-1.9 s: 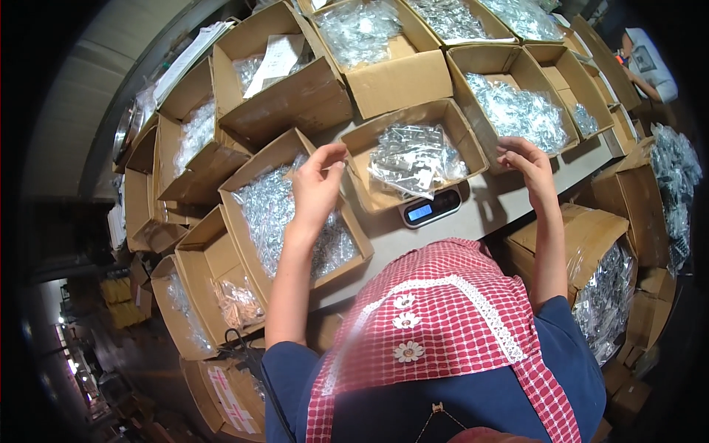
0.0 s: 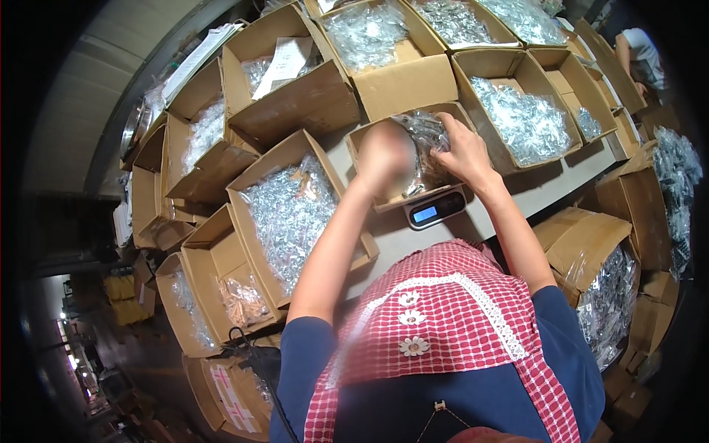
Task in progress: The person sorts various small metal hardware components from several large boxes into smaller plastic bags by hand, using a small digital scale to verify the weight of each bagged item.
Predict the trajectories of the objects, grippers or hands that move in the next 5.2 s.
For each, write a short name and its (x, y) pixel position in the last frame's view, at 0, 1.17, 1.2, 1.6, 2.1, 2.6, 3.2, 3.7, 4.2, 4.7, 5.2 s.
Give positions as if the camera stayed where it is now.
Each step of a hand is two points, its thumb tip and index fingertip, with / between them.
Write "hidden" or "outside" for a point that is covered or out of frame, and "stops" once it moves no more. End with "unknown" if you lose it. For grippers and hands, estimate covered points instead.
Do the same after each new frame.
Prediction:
small zip bag of metal fittings: (440, 148) (433, 167) (432, 166) (428, 177) (427, 177) (423, 179) (425, 178) (429, 187) (433, 189) (434, 194) (429, 208)
left hand: (398, 151)/(399, 141) (419, 176)/(418, 163) (423, 179)/(423, 165) (419, 182)/(415, 166) (412, 182)/(403, 163) (412, 182)/(400, 158) (415, 187)/(402, 161) (415, 193)/(405, 166) (414, 201)/(405, 168) (414, 199)/(406, 169) (415, 200)/(407, 178)
right hand: (437, 149)/(442, 118) (442, 170)/(444, 164) (442, 173)/(444, 166) (443, 186)/(435, 172) (460, 187)/(442, 156) (439, 200)/(430, 157) (437, 194)/(429, 156) (442, 185)/(435, 154) (437, 186)/(433, 163) (439, 185)/(435, 173) (429, 193)/(422, 187)

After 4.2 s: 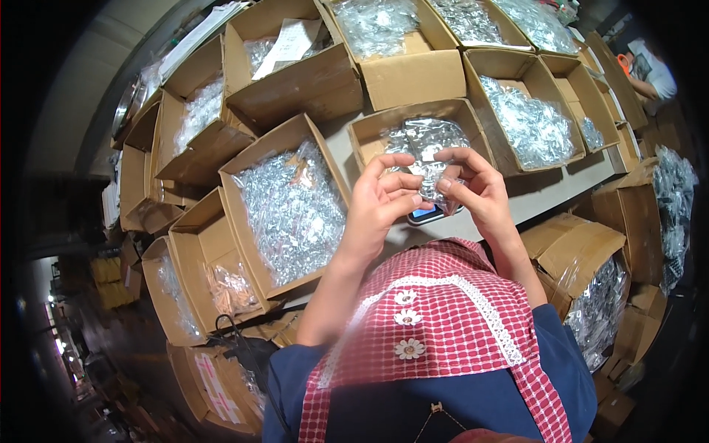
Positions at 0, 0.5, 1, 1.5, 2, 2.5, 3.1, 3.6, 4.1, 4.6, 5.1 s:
small zip bag of metal fittings: (439, 186) (439, 191) (433, 205) (435, 211) (431, 214) (434, 213) (433, 214) (431, 212) (430, 207) (405, 182) (405, 182)
left hand: (420, 197)/(411, 162) (420, 195)/(412, 163) (420, 197)/(412, 172) (418, 201)/(413, 177) (417, 203)/(415, 179) (417, 207)/(416, 179) (416, 204)/(414, 182) (414, 204)/(414, 182) (411, 205)/(412, 180) (383, 177)/(382, 158) (338, 175)/(335, 159)
right hand: (444, 184)/(440, 159) (445, 182)/(442, 169) (435, 190)/(427, 183) (440, 192)/(435, 187) (433, 200)/(428, 193) (437, 194)/(434, 189) (435, 196)/(426, 187) (432, 205)/(423, 189) (428, 209)/(421, 189) (464, 142)/(460, 114) (529, 150)/(528, 133)

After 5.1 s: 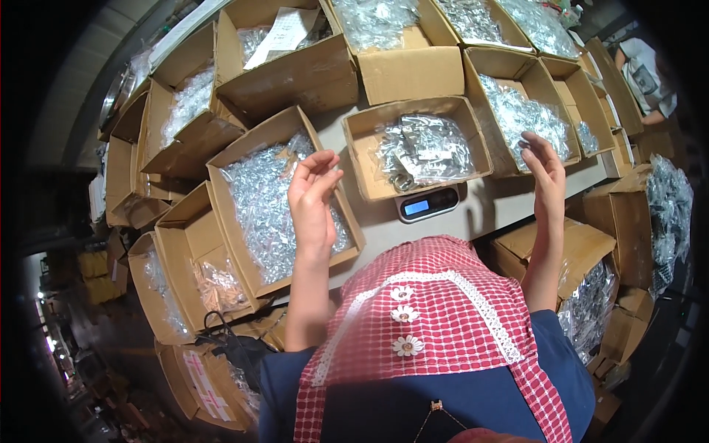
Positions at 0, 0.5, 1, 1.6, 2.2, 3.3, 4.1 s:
small cardboard weighing box: (417, 148) (417, 148) (448, 168) (633, 71) (609, 58) (609, 57) (419, 153)
large clear bag of metal brackets: (425, 146) (425, 146) (462, 168) (636, 76) (591, 55) hidden hidden
left hand: (331, 171)/(328, 154) (356, 170)/(336, 153) (358, 155)/(355, 119) (324, 143)/(303, 116) (315, 139)/(293, 113) (310, 153)/(297, 136) (159, 196)/(163, 182)
right hand: (526, 152)/(526, 135) (501, 146)/(489, 141) (508, 176)/(485, 174) (646, 100)/(637, 102) (599, 67)/(622, 76) (637, 97)/(633, 92) (478, 126)/(467, 115)

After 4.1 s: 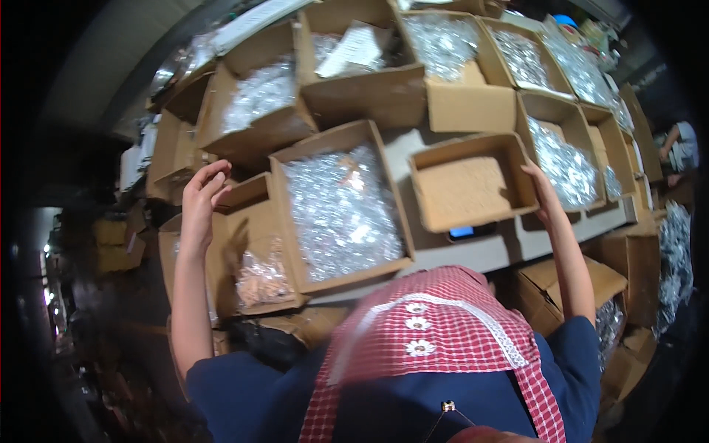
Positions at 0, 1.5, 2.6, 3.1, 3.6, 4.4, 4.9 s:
small clear bags of hardware: hidden (264, 85) (347, 42) (453, 204) stops
bunch of small clear bags of metal parts: hidden hidden hidden hidden (428, 72) (480, 93) (485, 79)
left hand: (221, 175)/(226, 162) (273, 86)/(272, 81) (357, 29)/(356, 32) (487, 148)/(473, 147) (436, 67)/(435, 65) (495, 65)/(501, 74) (497, 59)/(502, 62)
right hand: (525, 167)/(515, 154) (570, 194)/(570, 191) (558, 192)/(557, 186) (555, 192)/(555, 185) (569, 171)/(564, 165) (529, 64)/(528, 65) (536, 59)/(528, 54)

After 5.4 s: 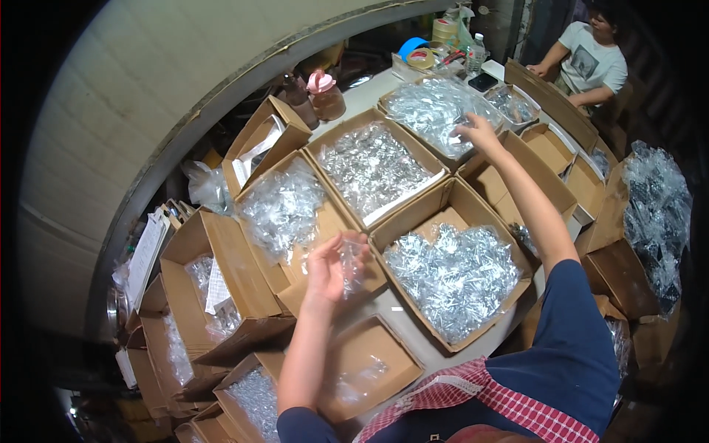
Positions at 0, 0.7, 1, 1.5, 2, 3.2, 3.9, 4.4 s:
bunch of small clear bags of metal parts: (351, 264) (369, 338) (379, 349) (379, 349) (379, 349) hidden hidden hidden
small bag of bluish screws: (541, 207) (537, 203) (523, 189) (360, 347) (352, 382) hidden hidden hidden
small bag of silver screws: hidden hidden hidden (440, 249) (410, 290) hidden hidden hidden
small bag of wooden dowels: hidden hidden hidden hidden hidden (255, 437) outside (239, 416)
left hand: (339, 234)/(352, 233) (368, 336)/(371, 335) (368, 338)/(374, 334) (356, 322)/(370, 326) (250, 379)/(255, 365) (244, 436)/(243, 432) (200, 438)/(202, 437) (220, 411)/(233, 416)
right hand: (457, 130)/(457, 118) (535, 205)/(540, 195) (526, 185)/(530, 181) (441, 256)/(441, 245) (430, 276)/(424, 267) (492, 235)/(490, 224) (497, 230)/(497, 220) (483, 245)/(483, 237)

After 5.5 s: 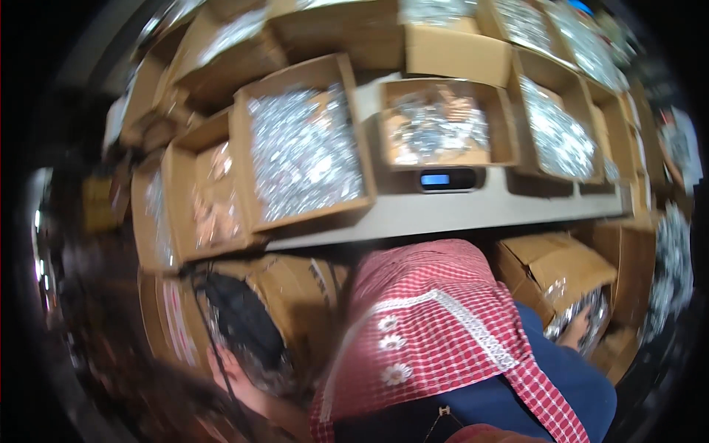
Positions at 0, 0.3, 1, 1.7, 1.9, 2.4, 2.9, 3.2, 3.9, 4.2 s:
large zip bag of metal plates: hidden (257, 366) (227, 400) (182, 143) (326, 58) (437, 96) (458, 122) stops
clear bag of flat metal pieces: hidden hidden hidden hidden hidden hidden hidden hidden (599, 339) (629, 337)
left hand: (212, 358)/(209, 346) (279, 374)/(277, 376) (221, 420)/(220, 414) (137, 131)/(156, 124) (250, 25)/(259, 35) (386, 33)/(409, 44) (391, 84)/(392, 69) (316, 98)/(325, 97) (247, 348)/(238, 334) (331, 334)/(320, 317)
right hand: (589, 304)/(588, 318) (580, 242)/(588, 236) (529, 173)/(530, 167) (645, 237)/(642, 230) (648, 225)/(646, 221) (552, 264)/(555, 260) (550, 329)/(558, 328) (544, 342)/(548, 337) (614, 339)/(609, 342) (641, 345)/(636, 331)

